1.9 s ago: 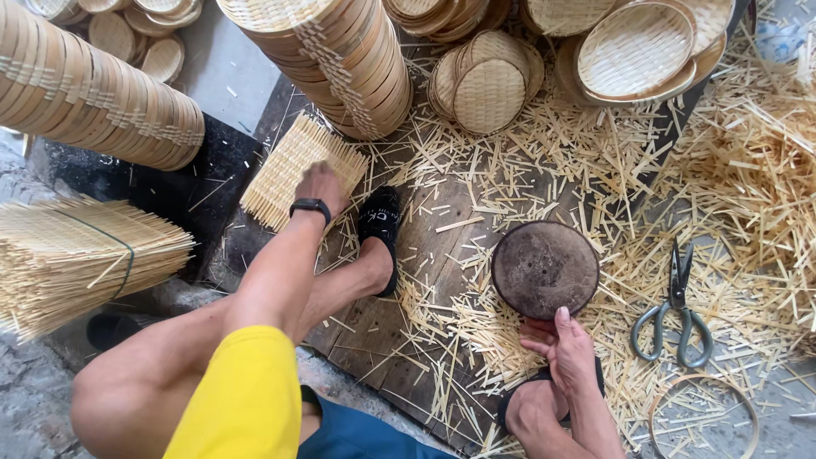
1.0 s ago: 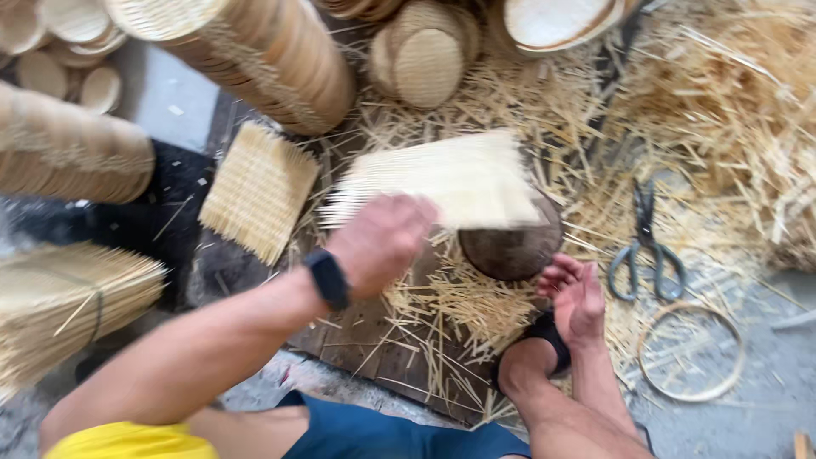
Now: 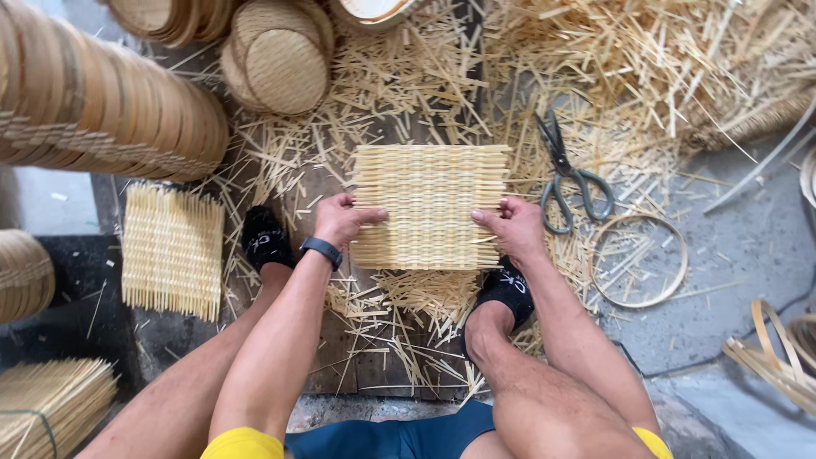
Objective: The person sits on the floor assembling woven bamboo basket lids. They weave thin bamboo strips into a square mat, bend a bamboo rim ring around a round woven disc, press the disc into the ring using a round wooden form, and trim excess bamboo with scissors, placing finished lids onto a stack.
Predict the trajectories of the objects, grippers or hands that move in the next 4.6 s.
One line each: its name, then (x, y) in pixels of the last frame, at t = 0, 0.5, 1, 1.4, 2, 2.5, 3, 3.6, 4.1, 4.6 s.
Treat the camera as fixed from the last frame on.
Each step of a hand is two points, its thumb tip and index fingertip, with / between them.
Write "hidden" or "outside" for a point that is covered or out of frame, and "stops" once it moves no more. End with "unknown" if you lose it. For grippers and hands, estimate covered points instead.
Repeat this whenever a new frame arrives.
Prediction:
square woven bamboo mat: (428, 207) (412, 213) (434, 213) stops
thin bamboo rim ring: (639, 260) (645, 272) (620, 246) (583, 384) (508, 372) (501, 266) (461, 225) (434, 190) (432, 203) (430, 204)
left hand: (385, 211)/(372, 199) (376, 224)/(345, 200) (476, 245)/(479, 219) (476, 249)/(497, 255) (405, 184)/(413, 256) (422, 155)/(414, 192) (363, 136)/(375, 173) (374, 159)/(371, 145) (390, 192)/(381, 180) (387, 197)/(377, 186)
right hand: (473, 214)/(479, 202) (587, 268)/(607, 267) (613, 284)/(609, 274) (514, 319)/(526, 292) (430, 255)/(442, 246) (575, 175)/(557, 219) (587, 178)/(557, 220) (506, 170)/(508, 161) (484, 189)/(486, 181) (482, 185)/(483, 179)

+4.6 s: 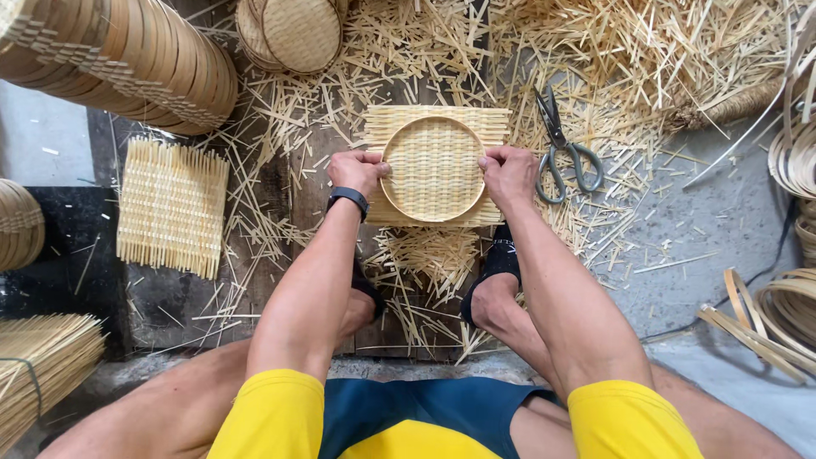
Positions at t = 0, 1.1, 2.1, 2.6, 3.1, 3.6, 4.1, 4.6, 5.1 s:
square woven bamboo mat: (433, 167) (440, 160) (440, 170) (476, 151) (435, 170) (440, 175) (430, 174) stops
thin bamboo rim ring: (433, 168) (443, 171) (440, 181) (462, 159) hidden hidden hidden hidden hidden
large metal scissors: (560, 145) (560, 145) (560, 145) (560, 145) (560, 142) (543, 185) (509, 163) (506, 159) (498, 156)
left hand: (389, 164)/(380, 154) (431, 115)/(428, 107) (441, 119)/(441, 126) (455, 165)/(446, 152) (456, 194)/(415, 145) (449, 217)/(457, 150) (454, 206)/(441, 150) (439, 216)/(451, 162) (455, 204)/(429, 147)
right hand: (481, 155)/(483, 150) (409, 238)/(420, 153) (445, 117)/(439, 122) (652, 149)/(655, 153) (544, 180)/(580, 154) (527, 209)/(557, 212) (526, 172)/(533, 166) (510, 176)/(534, 162) (503, 180)/(529, 158)

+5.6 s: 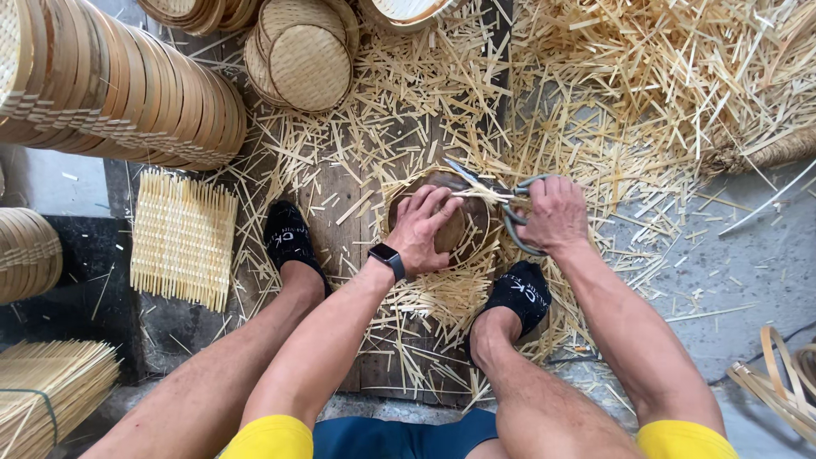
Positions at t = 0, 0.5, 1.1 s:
left hand: (441, 258)/(458, 200) (455, 247)/(448, 189) (469, 241)/(440, 184)

